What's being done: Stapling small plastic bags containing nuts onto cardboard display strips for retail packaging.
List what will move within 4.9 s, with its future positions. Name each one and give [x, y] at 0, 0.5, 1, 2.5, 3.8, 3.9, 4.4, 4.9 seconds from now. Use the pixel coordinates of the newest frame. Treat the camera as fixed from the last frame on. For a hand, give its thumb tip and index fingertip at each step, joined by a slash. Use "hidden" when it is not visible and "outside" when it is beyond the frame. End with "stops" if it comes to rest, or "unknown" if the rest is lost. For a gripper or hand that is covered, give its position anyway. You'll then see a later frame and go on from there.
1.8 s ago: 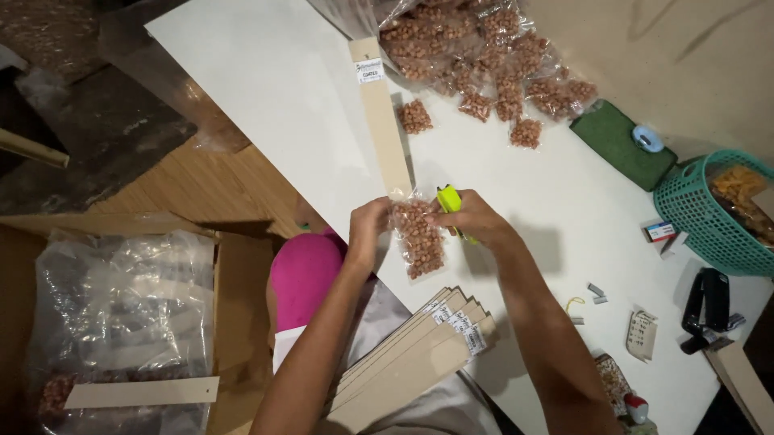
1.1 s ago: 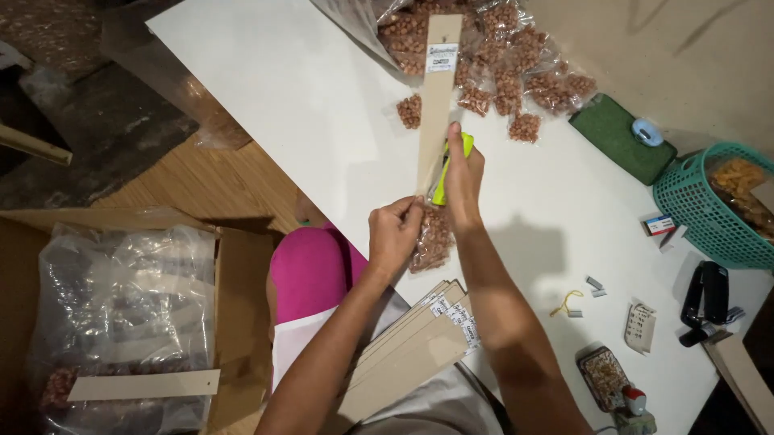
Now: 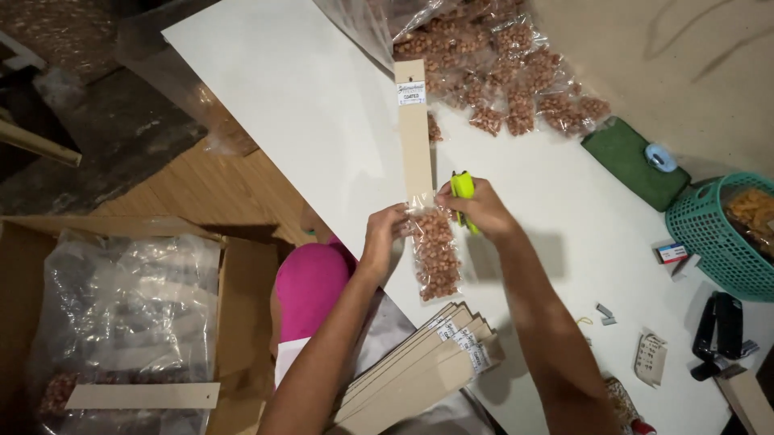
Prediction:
neon green stapler: [464, 193] [490, 184] [446, 179] [440, 185] [487, 153] [499, 164] [461, 184] [458, 175]
labelled cardboard display strip: [418, 179] [452, 175] [432, 177] [395, 193] [409, 212] [415, 213] [420, 205] [436, 209]
small bag of nuts: [431, 226] [444, 236] [430, 235] hidden hidden hidden hidden hidden
small bag of nuts: [434, 128] [434, 128] [434, 128] [408, 221] [420, 229] [422, 230] hidden hidden
small bag of nuts: hidden hidden hidden hidden [485, 136] [483, 157] [424, 219] [440, 226]
small bag of nuts: hidden hidden hidden hidden [469, 163] [464, 181] hidden hidden
left hand: [409, 214]/[419, 211] [434, 215]/[439, 215] [419, 214]/[425, 215] [392, 200]/[400, 205] [397, 206]/[402, 210] [397, 205]/[402, 207] [408, 196]/[417, 199] [423, 209]/[431, 208]
right hand: [440, 199]/[443, 192] [508, 145]/[479, 166] [442, 136]/[440, 152] [417, 195]/[418, 181] [485, 153]/[495, 139] [488, 161]/[491, 152] [433, 194]/[437, 173] [471, 124]/[453, 148]

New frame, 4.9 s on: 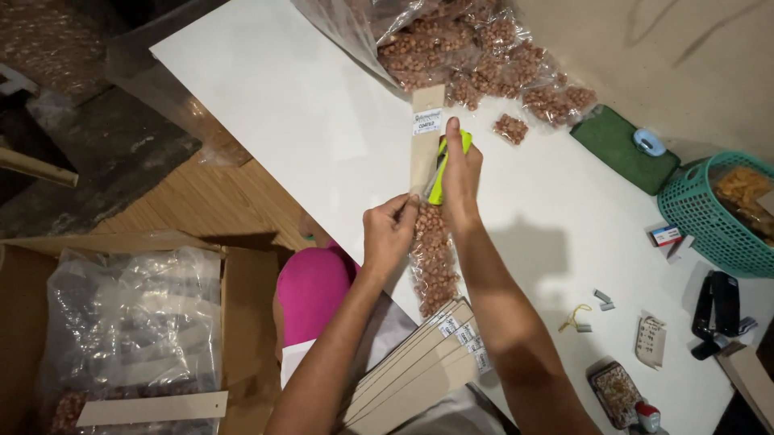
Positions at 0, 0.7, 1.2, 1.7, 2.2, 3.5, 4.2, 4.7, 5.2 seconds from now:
neon green stapler: [445, 168] [483, 173] [446, 188] [441, 184] [450, 153] [458, 172] [456, 145] [468, 121] [539, 113]
labelled cardboard display strip: [426, 203] [405, 218] [409, 215] [410, 214] [414, 214] [419, 216] [439, 219] [428, 224] [426, 233]
small bag of nuts: [431, 220] [410, 221] hidden hidden hidden hidden hidden hidden hidden
small bag of nuts: hidden [449, 186] [410, 206] [410, 212] [417, 216] hidden hidden hidden hidden
small bag of nuts: [510, 128] [510, 128] [510, 128] [510, 128] [510, 128] [421, 185] [438, 195] [424, 195] [417, 203]
left hand: [413, 204]/[421, 202] [386, 200]/[388, 199] [388, 175]/[403, 189] [392, 198]/[398, 207] [394, 199]/[407, 209] [392, 184]/[399, 178] [420, 180]/[429, 183] [402, 186]/[410, 188] [396, 187]/[394, 186]
right hand: [454, 118]/[438, 142] [452, 184]/[463, 178] [419, 198]/[431, 199] [413, 203]/[423, 195] [457, 115]/[436, 138] [431, 186]/[436, 171] [469, 95]/[451, 118] [455, 106]/[460, 117] [531, 122]/[545, 112]

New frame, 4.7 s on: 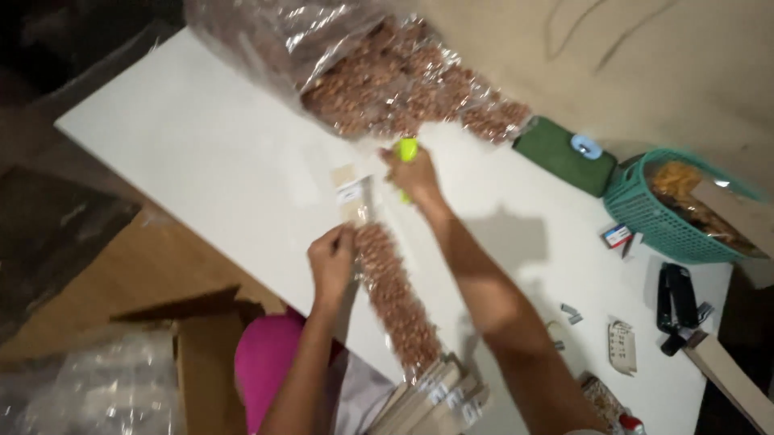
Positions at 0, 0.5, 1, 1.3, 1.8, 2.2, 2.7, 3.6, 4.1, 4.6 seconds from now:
neon green stapler: [408, 153] [478, 131] [411, 216] [405, 228] [407, 233] [384, 189] [394, 194] [513, 329] [505, 328] [442, 305]
labelled cardboard display strip: [381, 271] [383, 276] [379, 278] [375, 280] [378, 280] [383, 283] [364, 313] outside outside outside
small bag of nuts: hidden [459, 146] [366, 225] [363, 237] [360, 238] [372, 240] [367, 273] hidden hidden hidden
left hand: [350, 233]/[358, 233] [346, 231]/[344, 228] [330, 212]/[347, 213] [348, 220]/[348, 215] [337, 222]/[350, 239] [349, 228]/[360, 230] [353, 257]/[355, 253] outside outside outside
right hand: [390, 142]/[399, 149] [472, 141]/[483, 129] [384, 221]/[389, 213] [376, 231]/[381, 226] [377, 242]/[384, 235] [388, 145]/[369, 173] [485, 135]/[473, 153] [513, 284]/[504, 306] [494, 293]/[490, 306] [420, 315]/[434, 296]

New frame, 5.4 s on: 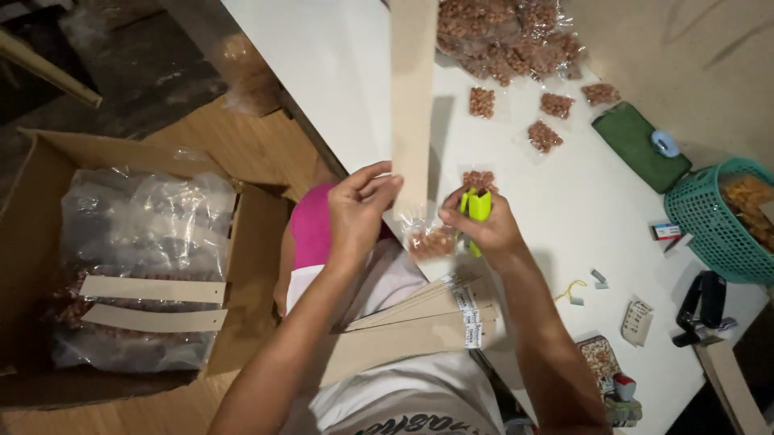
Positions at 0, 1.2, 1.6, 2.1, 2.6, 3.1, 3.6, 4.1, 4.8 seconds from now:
neon green stapler: [478, 211] [479, 172] [494, 174] [516, 207] [493, 184] [504, 172] [515, 147] [540, 166] [491, 156]
labelled cardboard display strip: [412, 97] [472, 101] [409, 108] [405, 100] [454, 96] [521, 102] [439, 110] [426, 111] [448, 105]
small bag of nuts: [431, 242] [450, 224] [422, 221] [417, 211] hidden hidden hidden hidden hidden
small bag of nuts: [478, 181] hidden hidden [479, 224] [447, 213] [471, 221] [453, 221] [433, 206] hidden
small bag of nuts: [544, 137] [544, 137] [544, 137] [544, 137] [544, 137] [544, 137] [544, 137] [502, 181] [444, 201]
left hand: [394, 184]/[387, 166] [444, 203]/[451, 208] [413, 199]/[412, 193] [405, 191]/[404, 182] [443, 190]/[438, 186] [466, 198]/[469, 195] [434, 198]/[436, 195] [418, 175]/[418, 170] [434, 178]/[437, 179]
right hand: [440, 219]/[447, 208] [503, 115]/[477, 140] [466, 180]/[481, 172] [487, 214]/[489, 201] [460, 194]/[466, 174] [531, 121]/[505, 140] [497, 147]/[506, 144] [520, 171]/[523, 163] [478, 147]/[475, 147]

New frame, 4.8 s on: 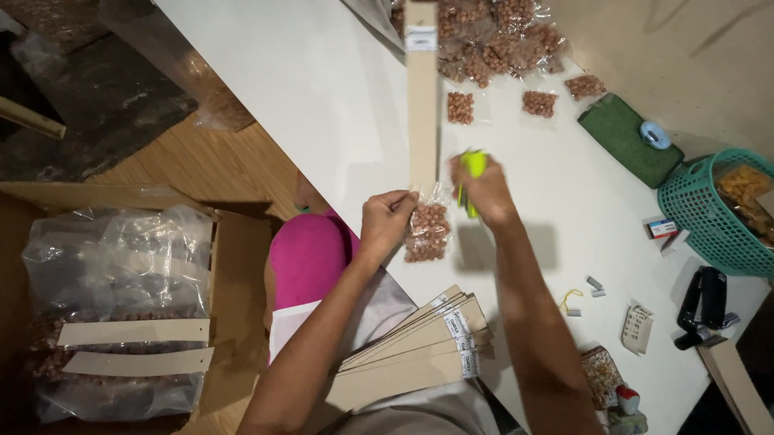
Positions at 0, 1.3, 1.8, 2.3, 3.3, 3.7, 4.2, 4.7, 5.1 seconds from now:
neon green stapler: [472, 173] [489, 144] [452, 178] [453, 164] [490, 169] [463, 173] [458, 157] [555, 78] [520, 18]
labelled cardboard display strip: [422, 121] [395, 150] [404, 140] [447, 135] [410, 158] [418, 154] [443, 153] [415, 179] [411, 165]
large clear plastic bag of nut packets: [457, 30] [457, 30] [457, 30] [457, 30] [457, 30] [457, 30] [457, 30] [457, 30] outside
small bag of nuts: [460, 108] [443, 178] [419, 216] [433, 216] hidden hidden hidden hidden hidden
small bag of nuts: [538, 103] [538, 103] [538, 103] [538, 103] [445, 213] [425, 211] [440, 210] [434, 218] [429, 200]
left hand: [414, 199]/[417, 199] [393, 200]/[398, 193] [402, 191]/[407, 194] [425, 195]/[429, 198] [402, 191]/[412, 182] [412, 187]/[418, 189] [428, 194]/[434, 191] [412, 197]/[404, 221] [410, 189]/[411, 202]
right hand: [457, 165]/[455, 164] [457, 154]/[457, 145] [429, 183]/[435, 181] [459, 111]/[450, 134] [462, 185]/[463, 169] [442, 173]/[442, 167] [461, 105]/[450, 130] [543, 96]/[563, 72] [513, 32]/[522, 1]

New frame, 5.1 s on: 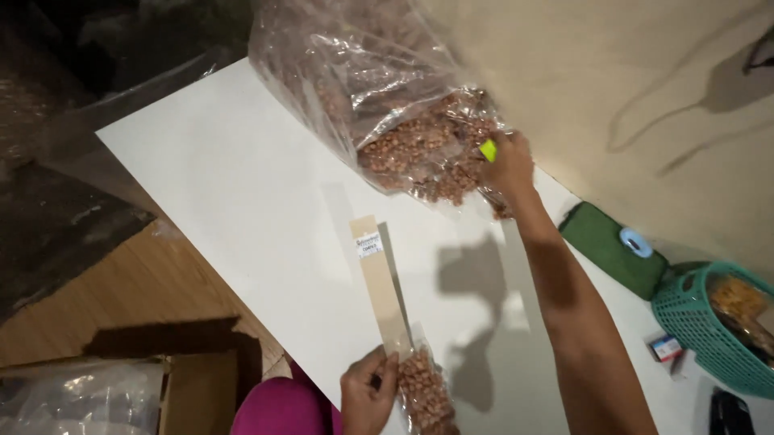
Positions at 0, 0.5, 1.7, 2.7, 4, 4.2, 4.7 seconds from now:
neon green stapler: [489, 150] [482, 109] [554, 415] [482, 357] [538, 316] [562, 358] [489, 330]
labelled cardboard display strip: [392, 324] [390, 326] [419, 344] [430, 347] [425, 331] [422, 331] [436, 348]
large clear plastic bag of nut packets: [375, 97] [370, 115] [423, 213] stops
small bag of nuts: [416, 366] [401, 368] [439, 426] hidden hidden hidden hidden
small bag of nuts: hidden hidden [490, 387] [439, 394] [437, 375] [435, 368] hidden
small bag of nuts: hidden hidden hidden hidden [508, 334] [527, 355] [446, 380]
left hand: [394, 357]/[395, 370] [389, 356]/[389, 375] [415, 387]/[417, 381] [423, 370]/[429, 370] [418, 338]/[419, 337] [413, 332]/[413, 321] [430, 348]/[433, 342]
right hand: [484, 163]/[489, 134] [462, 102]/[474, 100] [528, 409]/[534, 402] [454, 357]/[457, 350] [522, 326]/[534, 313] [529, 368]/[535, 359] [450, 351]/[460, 328]

